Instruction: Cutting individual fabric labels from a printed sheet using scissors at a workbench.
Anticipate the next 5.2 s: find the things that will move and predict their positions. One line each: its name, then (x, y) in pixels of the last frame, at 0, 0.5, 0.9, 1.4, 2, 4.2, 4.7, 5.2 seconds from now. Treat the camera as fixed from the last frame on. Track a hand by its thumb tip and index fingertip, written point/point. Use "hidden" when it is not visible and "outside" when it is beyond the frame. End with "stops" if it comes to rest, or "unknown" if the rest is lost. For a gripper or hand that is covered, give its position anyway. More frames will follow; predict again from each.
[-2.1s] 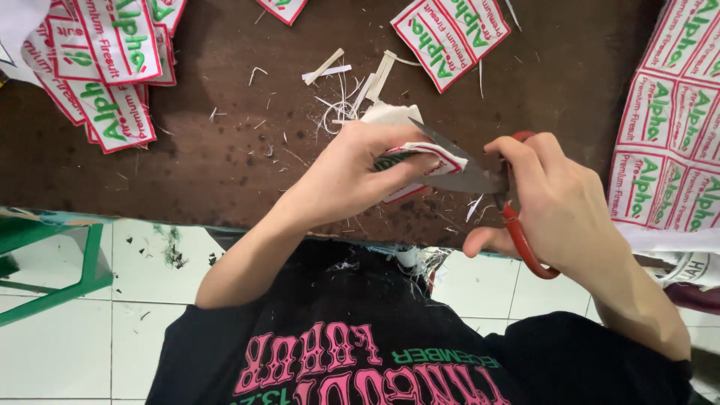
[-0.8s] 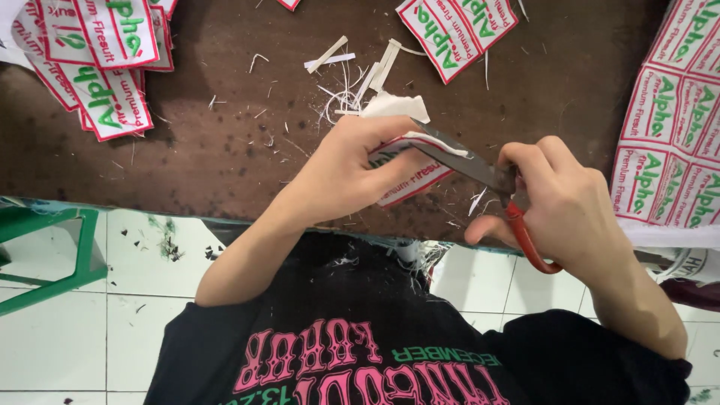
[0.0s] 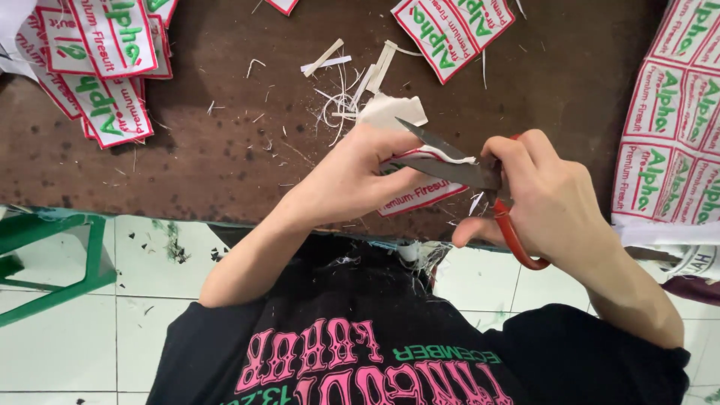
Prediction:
red-handled scissors: (491, 178) (488, 177) (485, 179) (486, 187) (506, 168) (523, 200) (523, 173) (508, 162)
red-bordered Alpha fabric label: (436, 37) (436, 37) (436, 37) (436, 37) (436, 37) (455, 31) (445, 63) (419, 103)
red-bordered Alpha fabric label: (478, 16) (478, 16) (478, 16) (478, 16) (478, 16) outside (495, 22) (465, 27)
left hand: (421, 164)/(448, 167) (411, 158)/(401, 177) (422, 155)/(437, 166) (424, 164)/(429, 177) (424, 162)/(430, 160) (443, 7)/outside (445, 31)/(448, 21) (287, 41)/(412, 40)
right hand: (449, 242)/(489, 158) (448, 242)/(489, 152) (449, 243)/(487, 161) (458, 246)/(480, 173) (464, 176)/(457, 152) (508, 218)/(496, 182) (526, 186)/(493, 164) (509, 186)/(478, 170)

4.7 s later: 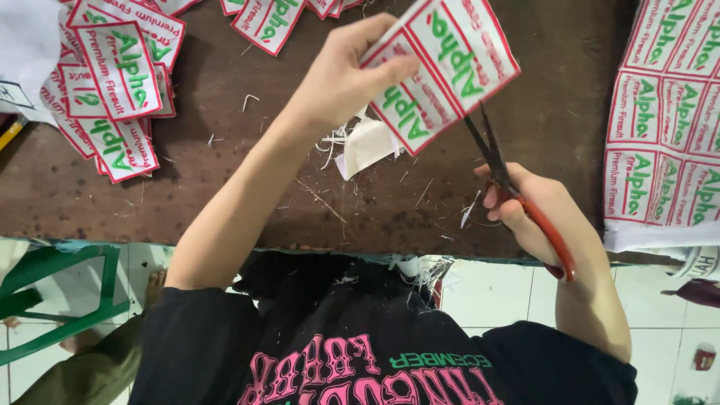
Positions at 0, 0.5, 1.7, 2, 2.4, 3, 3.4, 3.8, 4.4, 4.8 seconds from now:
red-handled scissors: (504, 186) (483, 177) (451, 195) (451, 195) (444, 193) (440, 195) (437, 192) stops
red-bordered Alpha fabric label: (409, 93) (393, 129) (343, 134) (342, 132) (341, 130) (352, 139) (353, 143) (359, 149) (372, 162) (375, 161)
red-bordered Alpha fabric label: (464, 51) (432, 58) (390, 78) (388, 77) (387, 74) (405, 85) (408, 87) (409, 95) (419, 111) (424, 109)
left hand: (414, 63)/(417, 54) (272, 83)/(384, 73) (384, 158)/(390, 144) (380, 154)/(388, 140) (378, 151)/(386, 138) (390, 159)/(393, 140) (390, 161)/(397, 140) (375, 136)/(381, 129) (381, 151)/(389, 140) (385, 150)/(391, 141)
right hand: (505, 198)/(478, 179) (481, 199)/(460, 185) (462, 240)/(437, 210) (460, 234)/(440, 210) (453, 236)/(438, 213) (448, 239)/(429, 212) (440, 234)/(427, 212) (437, 242)/(429, 211) (438, 236)/(438, 216) (441, 235)/(442, 216)

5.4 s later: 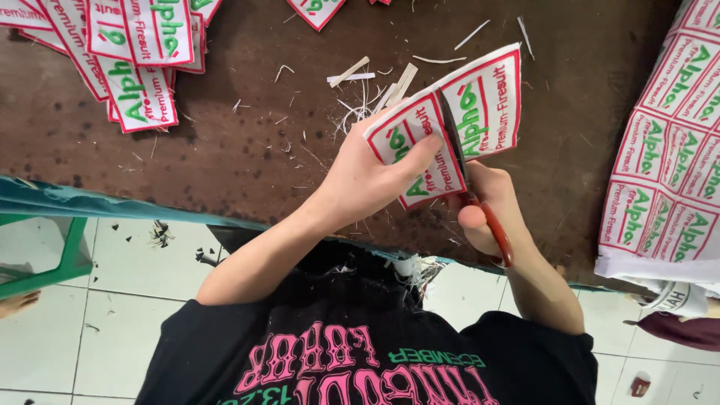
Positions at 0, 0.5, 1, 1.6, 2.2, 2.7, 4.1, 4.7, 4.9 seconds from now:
red-handled scissors: (466, 186) (464, 189) (460, 190) (456, 180) (445, 178) (452, 186) (485, 181) (482, 187) (488, 195)
red-bordered Alpha fabric label: (416, 150) (418, 154) (409, 145) (410, 152) (400, 165) (408, 164) (434, 162) (439, 160) (425, 166)
red-bordered Alpha fabric label: (481, 105) (484, 108) (426, 72) (473, 110) (455, 105) (438, 110) (452, 102) (414, 106) (414, 106)
left hand: (434, 133)/(440, 127) (425, 122)/(421, 122) (410, 110)/(404, 111) (421, 121)/(399, 140) (406, 122)/(445, 123) (413, 125)/(384, 148) (442, 124)/(419, 147) (442, 143)/(443, 129) (432, 145)/(436, 150)
right hand: (469, 226)/(462, 207) (462, 232)/(456, 207) (473, 231)/(449, 224) (491, 207)/(463, 212) (485, 195)/(403, 202) (485, 210)/(434, 212) (520, 190)/(462, 207) (463, 196)/(459, 221) (507, 227)/(441, 208)

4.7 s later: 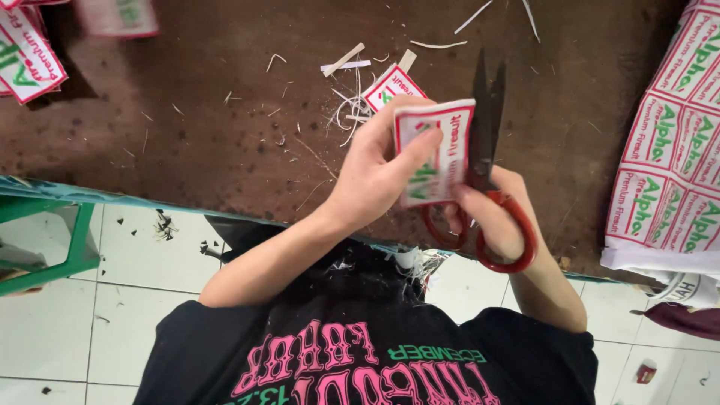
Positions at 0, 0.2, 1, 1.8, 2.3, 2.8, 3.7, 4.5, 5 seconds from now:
red-handled scissors: (479, 180) (483, 190) (504, 209) (499, 208) (491, 204) (485, 200) (479, 195) (534, 162) (510, 173)
red-bordered Alpha fabric label: (433, 152) (418, 159) (415, 177) (410, 171) (407, 177) (410, 181) (420, 185) (457, 131) (442, 191)
left hand: (436, 135)/(437, 120) (425, 137)/(430, 142) (438, 155)/(388, 158) (434, 148)/(387, 160) (433, 160)/(390, 170) (426, 167)/(424, 181) (415, 167)/(428, 175) (418, 144)/(404, 127) (446, 189)/(434, 176)
right hand: (459, 189)/(455, 215) (502, 225)/(436, 203) (520, 248)/(471, 209) (506, 242)/(476, 215) (460, 253)/(482, 185) (444, 254)/(492, 184) (435, 253)/(487, 162) (488, 170)/(484, 145) (476, 179)/(469, 163)

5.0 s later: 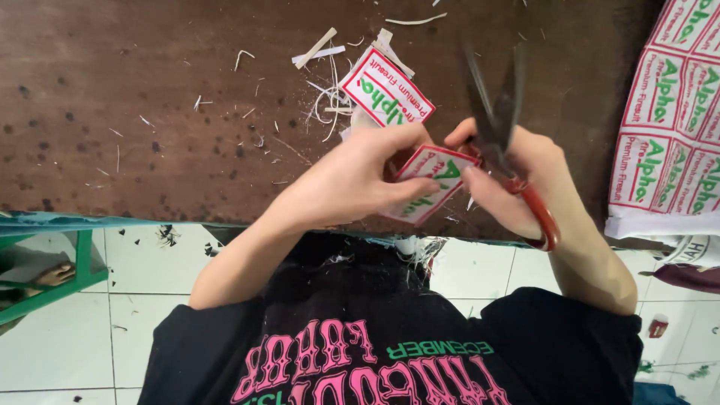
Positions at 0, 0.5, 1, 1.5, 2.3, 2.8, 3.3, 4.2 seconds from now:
red-handled scissors: (499, 158) (500, 179) (506, 179) (502, 179) (499, 178) (495, 176) (490, 177) (471, 168)
red-bordered Alpha fabric label: (430, 183) (417, 143) (391, 122) (393, 125) (392, 129) (388, 131) (388, 131) (393, 142)
left hand: (433, 181)/(419, 168) (439, 158)/(447, 143) (431, 145)/(433, 143) (429, 149)/(433, 148) (431, 148)/(435, 150) (429, 150)/(432, 148) (423, 151)/(420, 131) (421, 149)/(416, 131)
right hand: (464, 166)/(455, 151) (465, 167)/(465, 151) (450, 227)/(516, 133) (454, 232)/(511, 152) (444, 237)/(506, 156) (443, 237)/(503, 160) (445, 228)/(496, 160) (429, 225)/(475, 150)

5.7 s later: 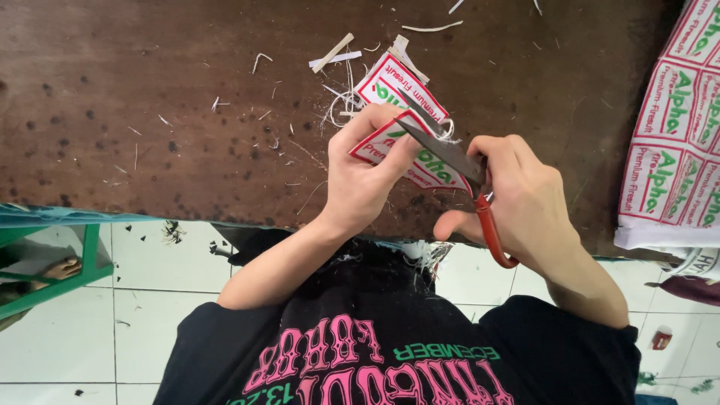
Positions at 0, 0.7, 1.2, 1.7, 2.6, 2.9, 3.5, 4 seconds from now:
red-handled scissors: (475, 174) (467, 172) (475, 176) (477, 181) (547, 186) (549, 172) (546, 179) (549, 186)
red-bordered Alpha fabric label: (412, 154) (412, 163) (422, 168) (424, 167) outside outside stops
red-bordered Alpha fabric label: (402, 93) (402, 93) (402, 93) (402, 93) (402, 93) (415, 98) (434, 100) (448, 76)
left hand: (415, 135)/(407, 138) (422, 145)/(408, 154) (433, 150)/(427, 151) (434, 148)/(425, 152) outside (404, 109)/(420, 74) (415, 104)/(421, 74) (424, 75)/(402, 61)
right hand: (433, 233)/(475, 158) (428, 231)/(467, 156) (444, 233)/(468, 161) (446, 234)/(466, 162) (543, 193)/(500, 177) (551, 175)/(505, 165) (539, 174)/(505, 165) (541, 176)/(509, 169)

